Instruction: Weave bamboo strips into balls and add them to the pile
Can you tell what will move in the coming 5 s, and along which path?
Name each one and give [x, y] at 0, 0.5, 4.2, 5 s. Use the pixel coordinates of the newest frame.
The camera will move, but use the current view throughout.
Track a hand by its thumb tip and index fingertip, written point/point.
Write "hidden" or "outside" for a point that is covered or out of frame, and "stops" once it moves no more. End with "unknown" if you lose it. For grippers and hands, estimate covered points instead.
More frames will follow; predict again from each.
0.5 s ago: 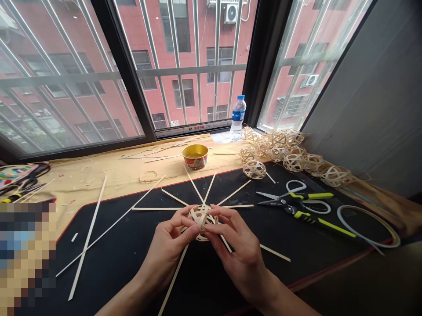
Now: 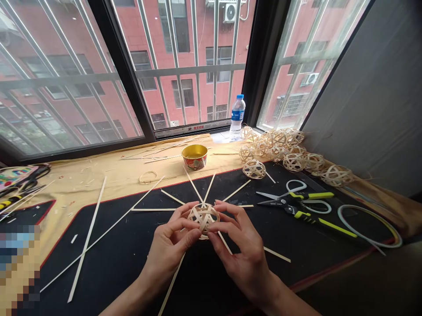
woven bamboo ball: [203, 220] [203, 220] hidden [183, 211]

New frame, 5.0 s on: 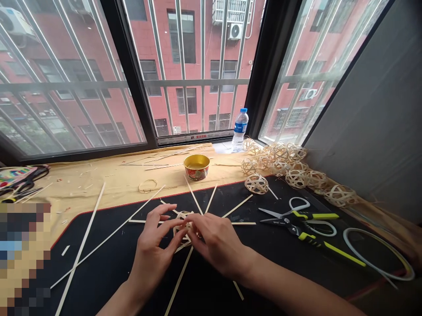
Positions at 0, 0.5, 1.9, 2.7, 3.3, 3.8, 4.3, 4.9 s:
woven bamboo ball: [185, 227] [184, 230] [187, 230] [186, 221] [191, 222] [193, 222] [189, 217] [191, 221]
left hand: [184, 231]/[179, 222] [188, 231]/[185, 232] [187, 227]/[187, 232] [177, 218]/[179, 218] [181, 224]/[184, 219] [180, 228]/[186, 224] [178, 220]/[176, 223] [183, 221]/[179, 224]
right hand: [189, 229]/[185, 224] [187, 233]/[183, 229] [203, 229]/[196, 230] [207, 219]/[200, 216] [205, 223]/[201, 218] [207, 225]/[202, 225] [200, 230]/[200, 211] [206, 223]/[204, 221]

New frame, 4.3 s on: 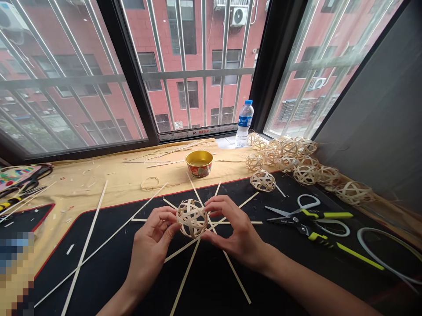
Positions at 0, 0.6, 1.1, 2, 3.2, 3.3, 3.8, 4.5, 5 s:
woven bamboo ball: [192, 218] [194, 222] [195, 221] [195, 226] [191, 231] [192, 231] [188, 230] stops
left hand: [181, 221]/[178, 224] [186, 222]/[181, 224] [187, 223]/[182, 223] [186, 227]/[185, 226] [188, 234]/[195, 231] [188, 233]/[193, 232] [185, 233]/[191, 233] stops
right hand: [203, 232]/[203, 212] [209, 224]/[208, 222] [210, 221]/[210, 222] [208, 224]/[206, 226] [202, 232]/[198, 234] [201, 232]/[198, 233] [198, 233]/[197, 239] [199, 234]/[196, 236] [202, 232]/[195, 233]

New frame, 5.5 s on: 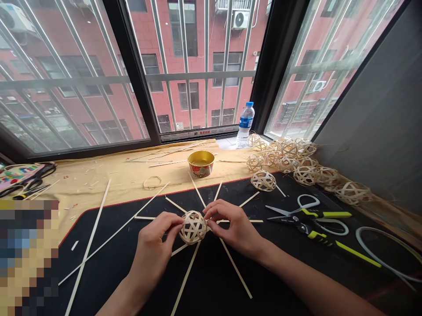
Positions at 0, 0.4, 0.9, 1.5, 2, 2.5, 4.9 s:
woven bamboo ball: [193, 226] [193, 224] [194, 222] [197, 216] stops
left hand: [181, 223]/[186, 226] [182, 224]/[191, 226] [191, 226]/[191, 228] [192, 229]/[195, 236] [192, 228]/[198, 232] [188, 233]/[201, 234] unknown
right hand: [208, 222]/[205, 224] [208, 224]/[205, 226] [206, 231]/[201, 234] [213, 210]/[209, 211] [216, 215]/[208, 215] [212, 212]/[209, 213] [211, 210]/[211, 216]

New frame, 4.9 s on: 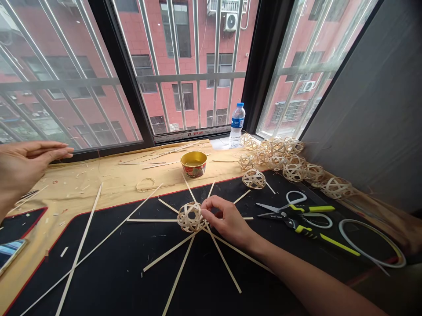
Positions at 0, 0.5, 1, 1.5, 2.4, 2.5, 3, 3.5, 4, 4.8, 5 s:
woven bamboo ball: [191, 218] [191, 215] [189, 219] [187, 228] [190, 231] [183, 225] [187, 228] [189, 227] [188, 230] [191, 224] [192, 228]
right hand: [202, 210]/[202, 216] [202, 209]/[203, 214] [201, 212]/[201, 218] [199, 222]/[196, 227] [204, 223]/[193, 217] [227, 210]/[215, 201] [311, 235]/[298, 207] [225, 242]/[219, 244] [206, 229]/[205, 230] [212, 240]/[207, 228] [205, 240]/[200, 224]

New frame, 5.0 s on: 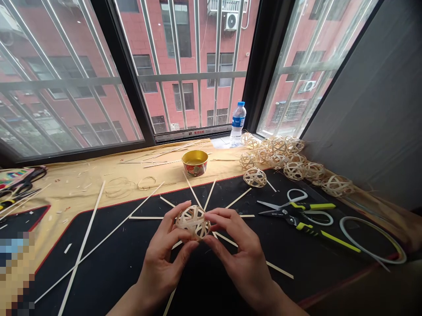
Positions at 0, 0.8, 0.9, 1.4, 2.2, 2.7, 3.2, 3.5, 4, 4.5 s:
woven bamboo ball: [194, 223] [194, 223] [192, 223] [191, 223] [185, 220] stops
black and lime-green shears: [305, 222] [305, 222] [305, 222] [305, 222] [307, 219] [249, 233] [232, 238] [231, 241] [232, 245] [236, 247]
left hand: [198, 241]/[201, 245] [196, 238]/[200, 238] [196, 237]/[199, 237] [193, 236]/[195, 240] [189, 225]/[192, 227] [184, 223]/[186, 225] [183, 222]/[186, 226] [183, 223]/[185, 225] [184, 226]/[186, 229] [186, 226]/[189, 228]
right hand: [207, 235]/[202, 219] [210, 234]/[203, 236] [208, 234]/[202, 234] [203, 238]/[196, 239] [314, 225]/[299, 203] [262, 243]/[242, 211] [248, 245]/[231, 213] [246, 250]/[228, 218] [246, 254]/[227, 224] [254, 256]/[231, 227]

